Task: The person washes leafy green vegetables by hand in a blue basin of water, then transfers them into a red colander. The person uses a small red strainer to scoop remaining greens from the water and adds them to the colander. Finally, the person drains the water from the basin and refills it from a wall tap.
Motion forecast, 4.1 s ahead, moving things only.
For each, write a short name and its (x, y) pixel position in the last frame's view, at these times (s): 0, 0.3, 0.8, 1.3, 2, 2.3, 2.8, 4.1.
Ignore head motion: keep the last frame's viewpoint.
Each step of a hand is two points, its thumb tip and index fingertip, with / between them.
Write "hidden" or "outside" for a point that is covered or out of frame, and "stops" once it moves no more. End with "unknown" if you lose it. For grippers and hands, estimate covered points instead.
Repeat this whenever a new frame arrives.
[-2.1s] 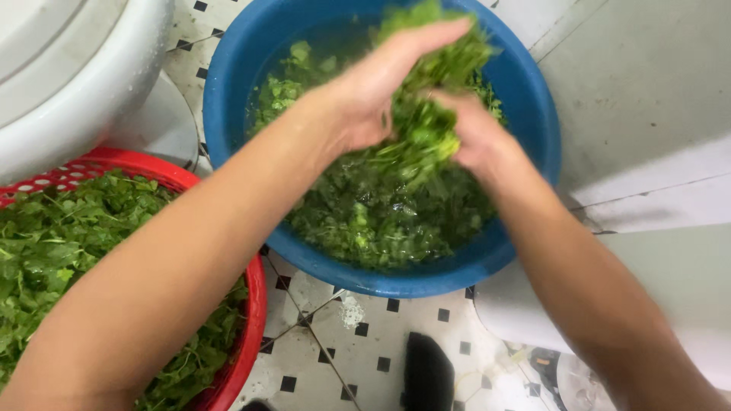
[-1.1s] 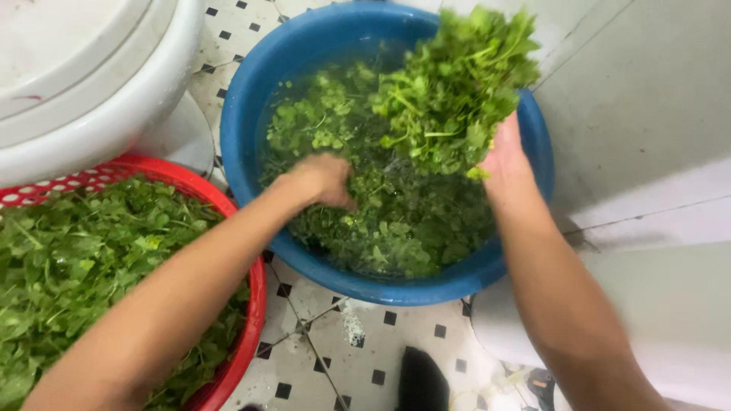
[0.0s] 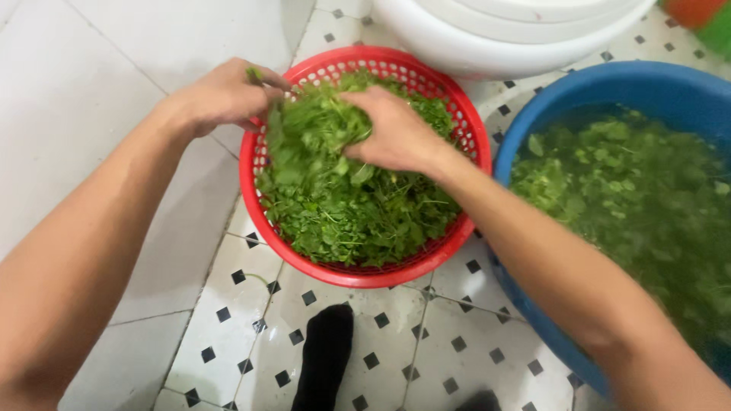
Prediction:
bunch of leafy greens: (320, 131) (341, 134) (356, 127) (380, 120) hidden hidden hidden hidden
left hand: (282, 97)/(294, 92) (308, 161)/(311, 110) (317, 114)/(318, 85) (354, 163)/(357, 146) (606, 162)/(625, 134) (663, 167)/(689, 141) (641, 196)/(630, 185) (579, 269)/(545, 268)
right hand: (343, 153)/(337, 96) (372, 160)/(376, 92) (411, 130)/(399, 88) (415, 156)/(403, 131) (673, 170)/(681, 164) (718, 174)/outside (674, 195)/(670, 203) (602, 289)/(577, 298)

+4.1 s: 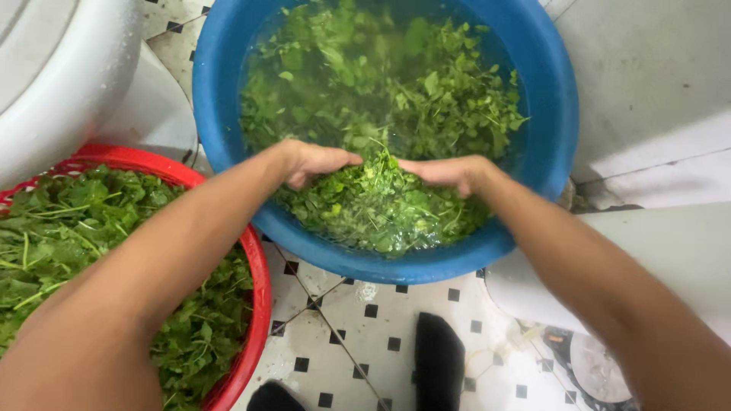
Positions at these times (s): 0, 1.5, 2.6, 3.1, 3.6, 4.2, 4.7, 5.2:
bunch of leafy greens: (383, 194) (454, 42) outside outside (6, 276) (25, 339) outside hidden
left hand: (365, 162)/(355, 175) (349, 178)/(327, 159) outside outside outside outside/(53, 378) outside outside
right hand: (393, 160)/(397, 169) (479, 47)/(457, 42) (17, 313)/outside (22, 355)/outside (86, 204)/(26, 190) (148, 321)/(85, 331) (95, 333)/(23, 348) (28, 272)/outside

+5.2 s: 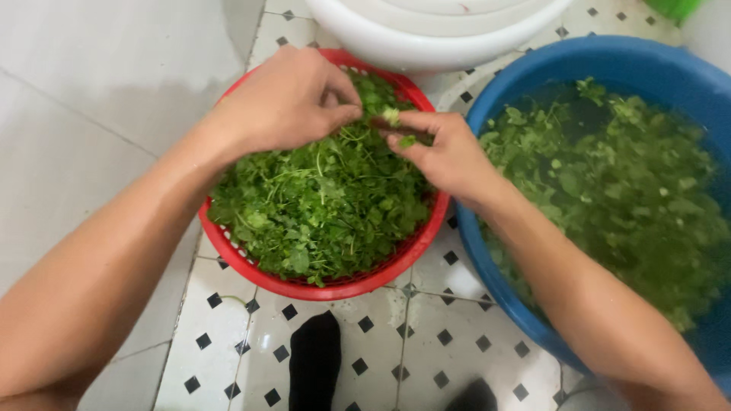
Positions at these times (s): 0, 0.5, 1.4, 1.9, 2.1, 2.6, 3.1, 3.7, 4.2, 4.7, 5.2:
bunch of leafy greens: hidden hidden hidden hidden (539, 219) (532, 261) (512, 254) (516, 208) (660, 196) (629, 188) (334, 133)
left hand: (355, 115)/(356, 106) (560, 173)/(556, 168) (572, 129)/(564, 114) (557, 163)/(531, 159) (547, 180)/(522, 171) (543, 229)/(521, 212) (513, 214)/(504, 205) (516, 187)/(522, 171) (607, 139)/(611, 123) (528, 170)/(548, 160) (266, 60)/(259, 61)
right hand: (389, 143)/(376, 121) (571, 203)/(571, 196) (652, 131)/(653, 137) (591, 161)/(587, 168) (573, 182)/(571, 189) (552, 239)/(552, 249) (542, 243)/(535, 263) (544, 195)/(523, 184) (669, 199)/(682, 201) (636, 185)/(631, 179) (332, 184)/(321, 123)

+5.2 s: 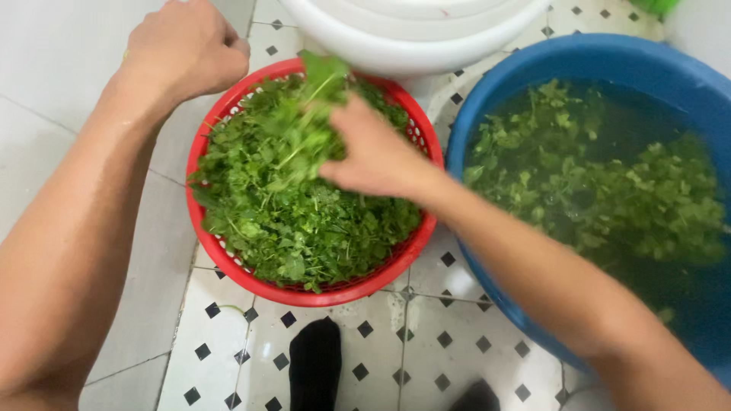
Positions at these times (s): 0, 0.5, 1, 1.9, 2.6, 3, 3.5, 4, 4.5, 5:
small red plastic strainer: hidden hidden hidden outside outside (683, 42) outside (671, 206) (569, 154) (548, 137)
bunch of leafy greens: (311, 123) (322, 146) hidden hidden hidden hidden hidden hidden hidden hidden
loose green leaves: hidden hidden hidden hidden hidden hidden hidden hidden (571, 137) (556, 131)
left hand: (236, 53)/(231, 55) (284, 85)/(280, 84) (530, 191)/(509, 190) (572, 134)/(561, 136) outside (658, 113)/(656, 112) (573, 141)/(592, 95) (524, 132)/(499, 105) (524, 114)/(509, 105) (578, 80)/(564, 89)
right hand: (313, 176)/(297, 115) (360, 115)/(341, 81) (555, 182)/(552, 182) (582, 153)/(584, 152) (539, 194)/(553, 176) outside/(672, 164) outside (665, 212)/outside (586, 179)/(628, 162) (567, 164)/(567, 164)

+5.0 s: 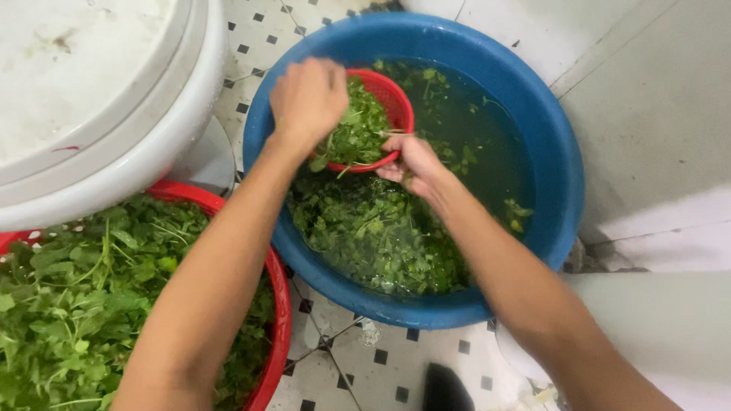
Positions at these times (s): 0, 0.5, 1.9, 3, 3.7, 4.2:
small red plastic strainer: (363, 120) (495, 115) (383, 214) (520, 147) (435, 107) (369, 120)
loose green leaves: (354, 126) (493, 121) (372, 218) (502, 142) (434, 98) (364, 108)
left hand: (334, 79)/(332, 89) (340, 149)/(331, 135) (350, 225)/(351, 209) (335, 143)/(301, 129) (339, 95)/(348, 101) (350, 89)/(345, 83)
right hand: (385, 145)/(386, 143) (526, 116)/(526, 71) (411, 227)/(410, 218) (513, 158)/(575, 133) (448, 127)/(469, 108) (390, 135)/(393, 117)

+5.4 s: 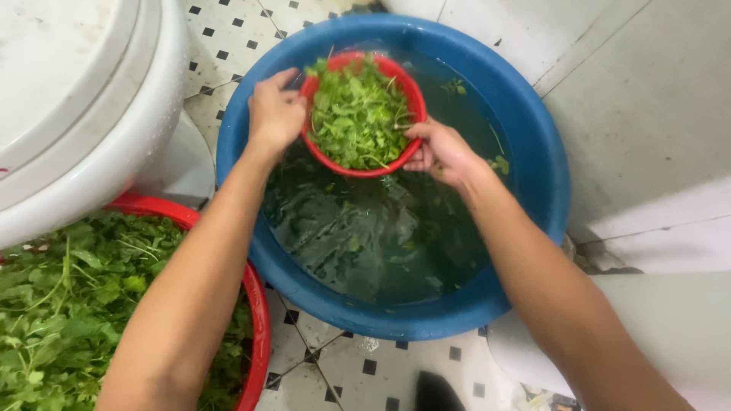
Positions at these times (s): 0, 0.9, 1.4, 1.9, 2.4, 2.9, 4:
small red plastic strainer: (362, 114) (389, 141) (381, 97) (359, 106) (368, 137) (71, 286) outside
loose green leaves: (358, 114) (390, 142) (379, 99) (358, 107) (366, 140) (83, 278) (11, 331)
left hand: (302, 98)/(294, 73) (361, 139)/(360, 115) (333, 126)/(341, 104) (313, 129)/(320, 115) (283, 180)/(277, 156) outside outside
right hand: (411, 131)/(400, 120) (430, 154)/(424, 152) (434, 111)/(447, 73) (445, 111)/(434, 112) (420, 157)/(421, 166) (196, 271)/(165, 244) outside

